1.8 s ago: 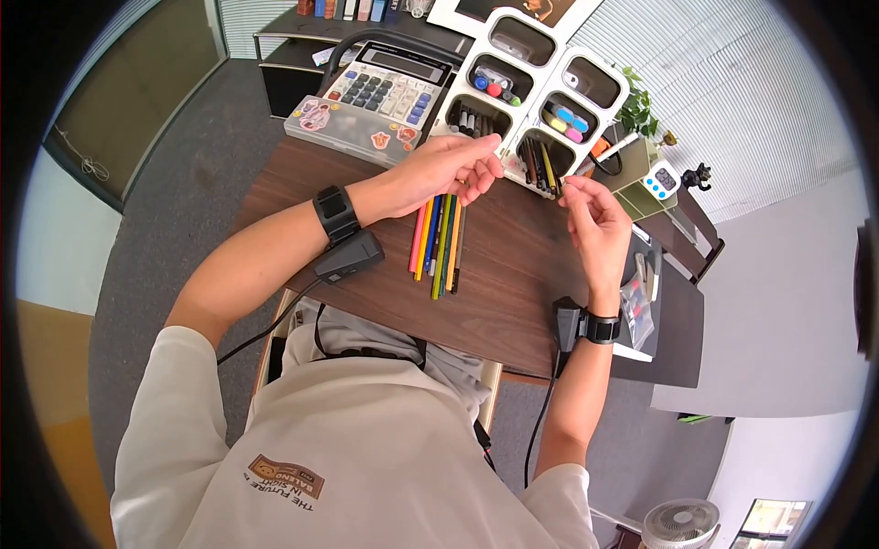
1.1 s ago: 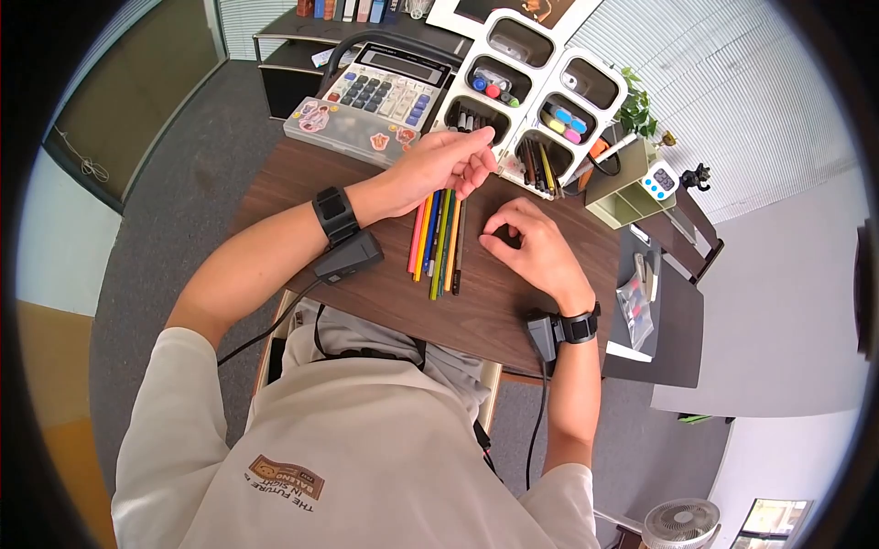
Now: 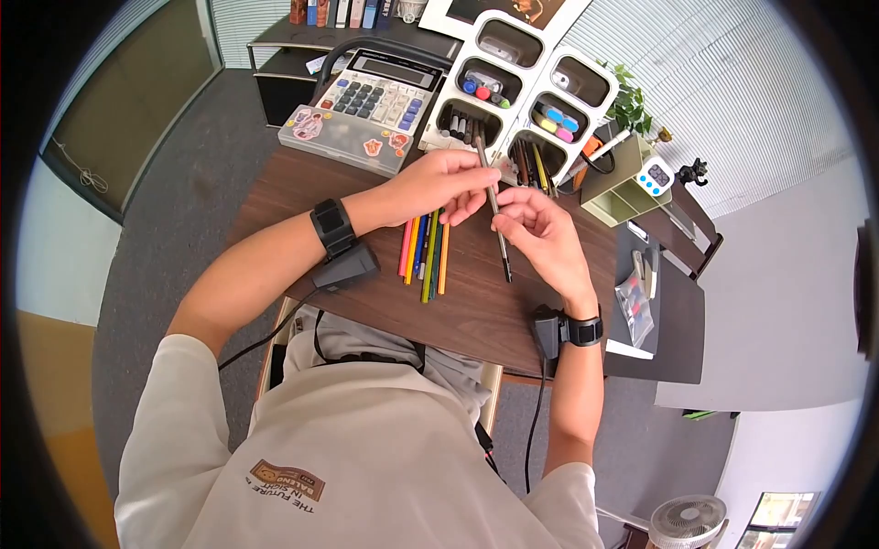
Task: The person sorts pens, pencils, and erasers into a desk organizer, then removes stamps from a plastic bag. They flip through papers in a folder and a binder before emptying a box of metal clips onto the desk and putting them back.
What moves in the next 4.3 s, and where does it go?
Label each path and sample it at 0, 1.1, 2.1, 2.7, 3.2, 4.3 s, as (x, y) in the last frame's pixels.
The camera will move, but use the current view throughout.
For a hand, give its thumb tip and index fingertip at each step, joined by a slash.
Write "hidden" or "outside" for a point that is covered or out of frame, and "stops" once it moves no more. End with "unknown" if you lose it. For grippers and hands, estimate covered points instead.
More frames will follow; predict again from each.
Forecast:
gray-black pencil: (494, 209) (536, 168) hidden hidden hidden hidden
light orange pencil: (445, 246) (445, 246) (445, 246) (492, 224) (490, 212) (533, 187)
teal pencil: (438, 248) (438, 248) (438, 248) (488, 229) (499, 239) (499, 239)
left hand: (495, 174)/(487, 200) (483, 140)/(485, 177) (477, 134)/(480, 168) (487, 152)/(481, 188) (494, 170)/(482, 199) (480, 131)/(484, 181)
right hand: (498, 222)/(495, 205) (548, 197)/(543, 184) (455, 260)/(449, 241) (499, 237)/(500, 226) (494, 224)/(487, 209) (521, 225)/(513, 206)

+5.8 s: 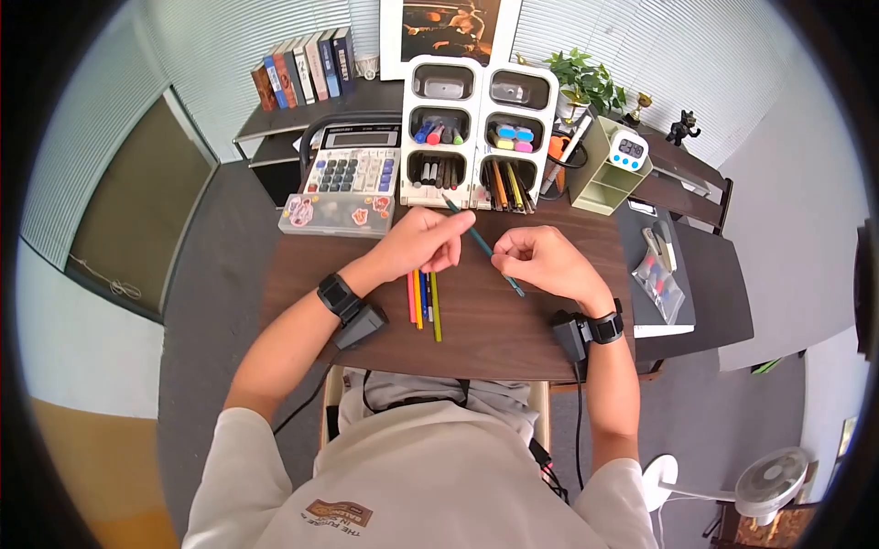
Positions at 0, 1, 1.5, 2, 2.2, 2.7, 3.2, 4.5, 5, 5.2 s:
teal pencil: (483, 246) (495, 230) (514, 210) (512, 188) hidden hidden hidden hidden hidden hidden
olive green pencil: (435, 296) (435, 296) (435, 296) (435, 296) (435, 296) (454, 279) (477, 267) (465, 228) (477, 237) (493, 215)
dark pencil with silver end: (429, 288) (429, 288) (429, 288) (429, 288) (429, 288) (446, 269) (462, 260) hidden hidden hidden
left hand: (467, 216)/(451, 260) (461, 192)/(484, 229) (476, 211)/(501, 224) (472, 208)/(498, 226) (456, 199)/(469, 241) (425, 180)/(437, 230) (453, 201)/(460, 230) (464, 221)/(474, 221) (461, 212)/(483, 188) (467, 219)/(479, 183)
right hand: (497, 264)/(502, 266) (495, 290)/(487, 274) (504, 245)/(495, 235) (513, 219)/(505, 208) (483, 257)/(475, 249) (456, 305)/(458, 293) (479, 278)/(493, 274) (487, 266)/(479, 235) (482, 286)/(465, 255) (487, 268)/(476, 243)

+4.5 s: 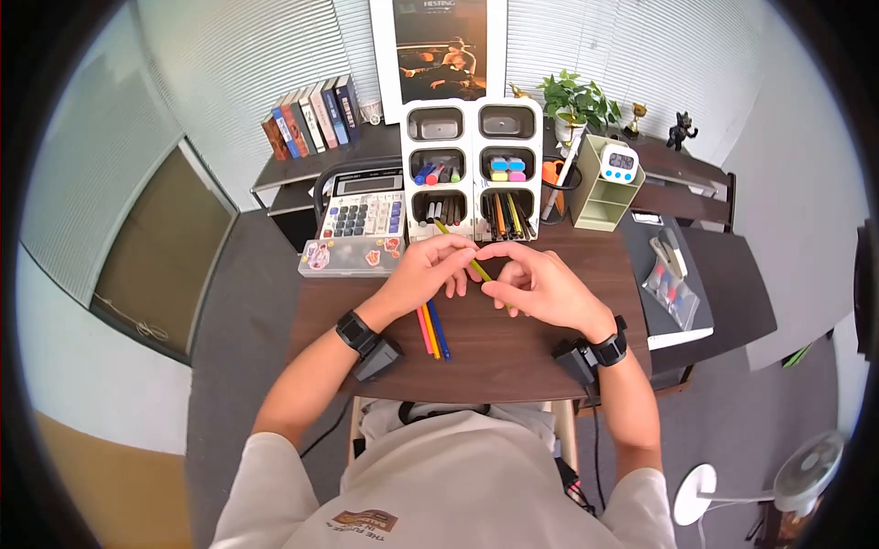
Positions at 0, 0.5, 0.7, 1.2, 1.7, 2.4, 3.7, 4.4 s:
olive green pencil: (470, 259) (479, 267) (490, 245) (491, 230) (494, 216) hidden hidden hidden
dark pencil with silver end: hidden hidden hidden (480, 283) (480, 283) (480, 283) (480, 279) (488, 243)
left hand: (467, 253)/(477, 253) (461, 244)/(481, 220) (468, 251)/(477, 216) (473, 257)/(477, 216) (473, 257)/(479, 218) (474, 258)/(481, 220) (454, 236)/(470, 229) (452, 236)/(473, 249)
right hand: (489, 293)/(481, 264) (486, 312)/(467, 284) (489, 294)/(477, 272) (494, 265)/(483, 249) (510, 241)/(501, 231) (526, 242)/(531, 223) (509, 293)/(514, 286) (512, 259)/(501, 255)

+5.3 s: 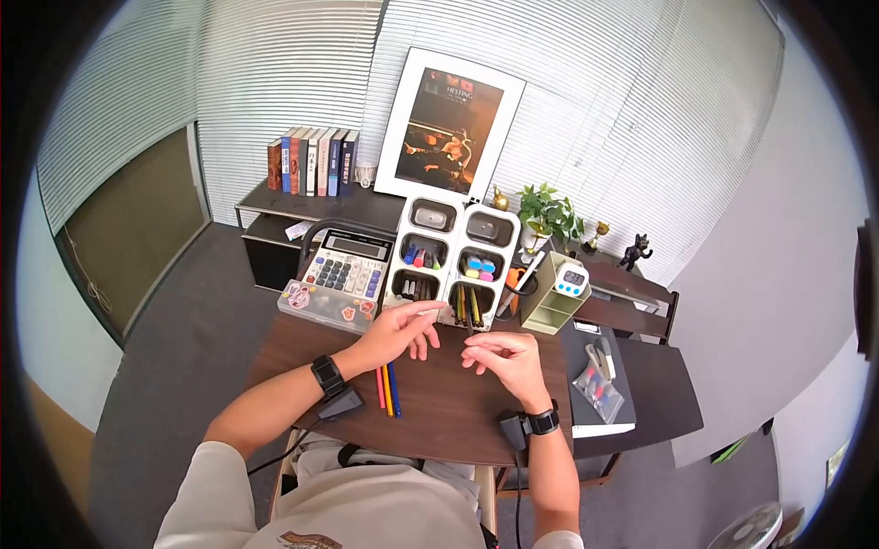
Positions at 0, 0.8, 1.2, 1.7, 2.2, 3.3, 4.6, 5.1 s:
blue pencil: (393, 384) (393, 384) (394, 385) (433, 363) (454, 337) (473, 306) hidden hidden
yellow pencil: (386, 383) (386, 383) (386, 383) (386, 383) (386, 383) (386, 383) (425, 362) (446, 344)
left hand: (430, 317)/(445, 305) (428, 317)/(445, 306) (422, 307)/(437, 304) (424, 309)/(439, 317) (425, 312)/(438, 323) (439, 332)/(449, 312) (428, 316)/(440, 307) (427, 315)/(441, 314)
right hand: (470, 350)/(464, 343) (473, 333)/(465, 323) (409, 413)/(392, 400) (447, 375)/(446, 363) (468, 336)/(457, 335) (481, 327)/(471, 316) (432, 379)/(427, 359) (457, 350)/(454, 341)

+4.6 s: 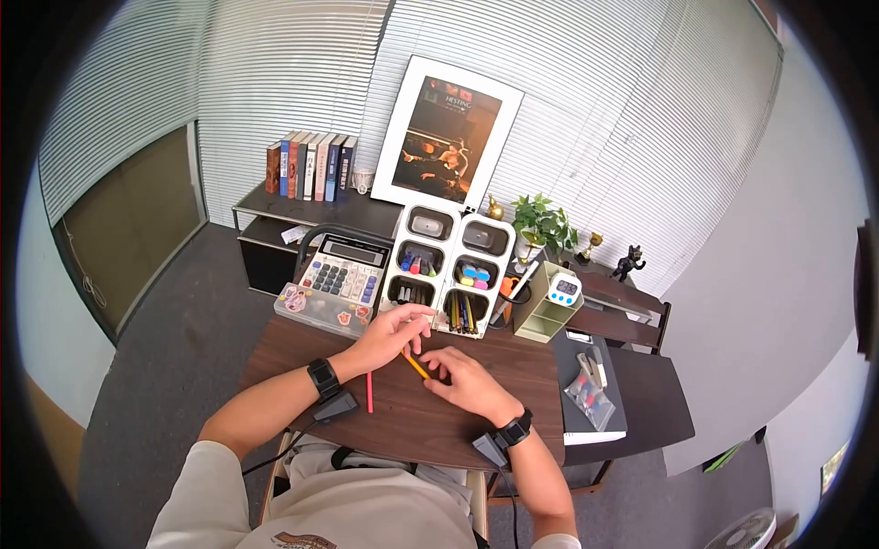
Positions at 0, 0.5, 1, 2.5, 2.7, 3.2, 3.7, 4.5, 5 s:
yellow pencil: (419, 368) (440, 350) (489, 319) (467, 310) (469, 313) hidden hidden hidden hidden
pink pencil: (369, 383) (369, 383) (369, 383) (369, 383) (369, 383) (390, 378) (427, 365) (486, 323) (487, 318)
left hand: (423, 322)/(435, 314) (422, 321)/(435, 320) (425, 327)/(438, 325) (433, 338)/(444, 318) (424, 324)/(436, 311) (420, 318)/(431, 310) (419, 318)/(433, 315) (427, 329)/(437, 323) (430, 336)/(444, 319)
right hand: (426, 384)/(421, 364) (451, 356)/(447, 347) (525, 335)/(507, 328) (474, 332)/(466, 324) (428, 374)/(418, 361) (399, 413)/(394, 401) (441, 380)/(439, 371) (528, 334)/(509, 327) (503, 325)/(494, 317)

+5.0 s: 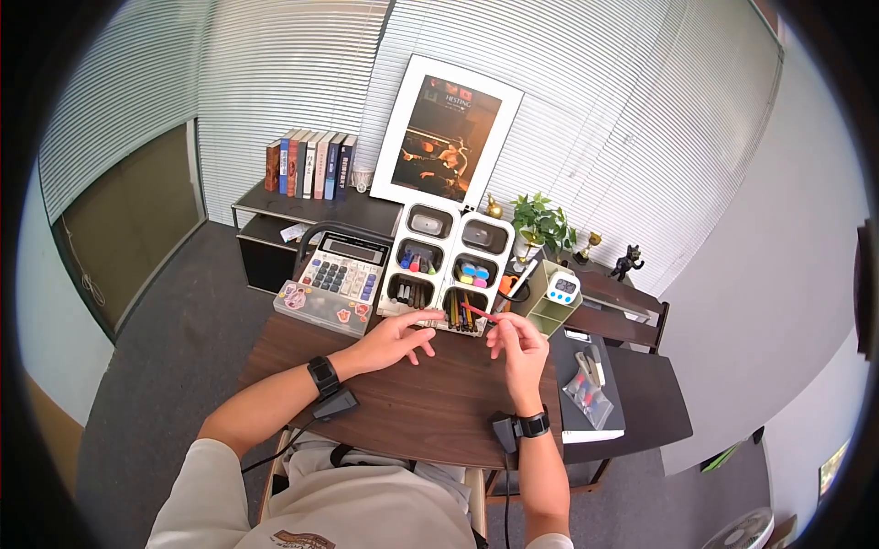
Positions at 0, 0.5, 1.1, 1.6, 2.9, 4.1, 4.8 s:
pink pencil: (486, 316) (478, 311) (470, 314) stops
right hand: (502, 322)/(494, 315) (492, 322)/(485, 314) (475, 327)/(472, 317) (477, 325)/(471, 318) (433, 373)/(429, 371) (461, 396)/(455, 390) (601, 399)/(610, 397)

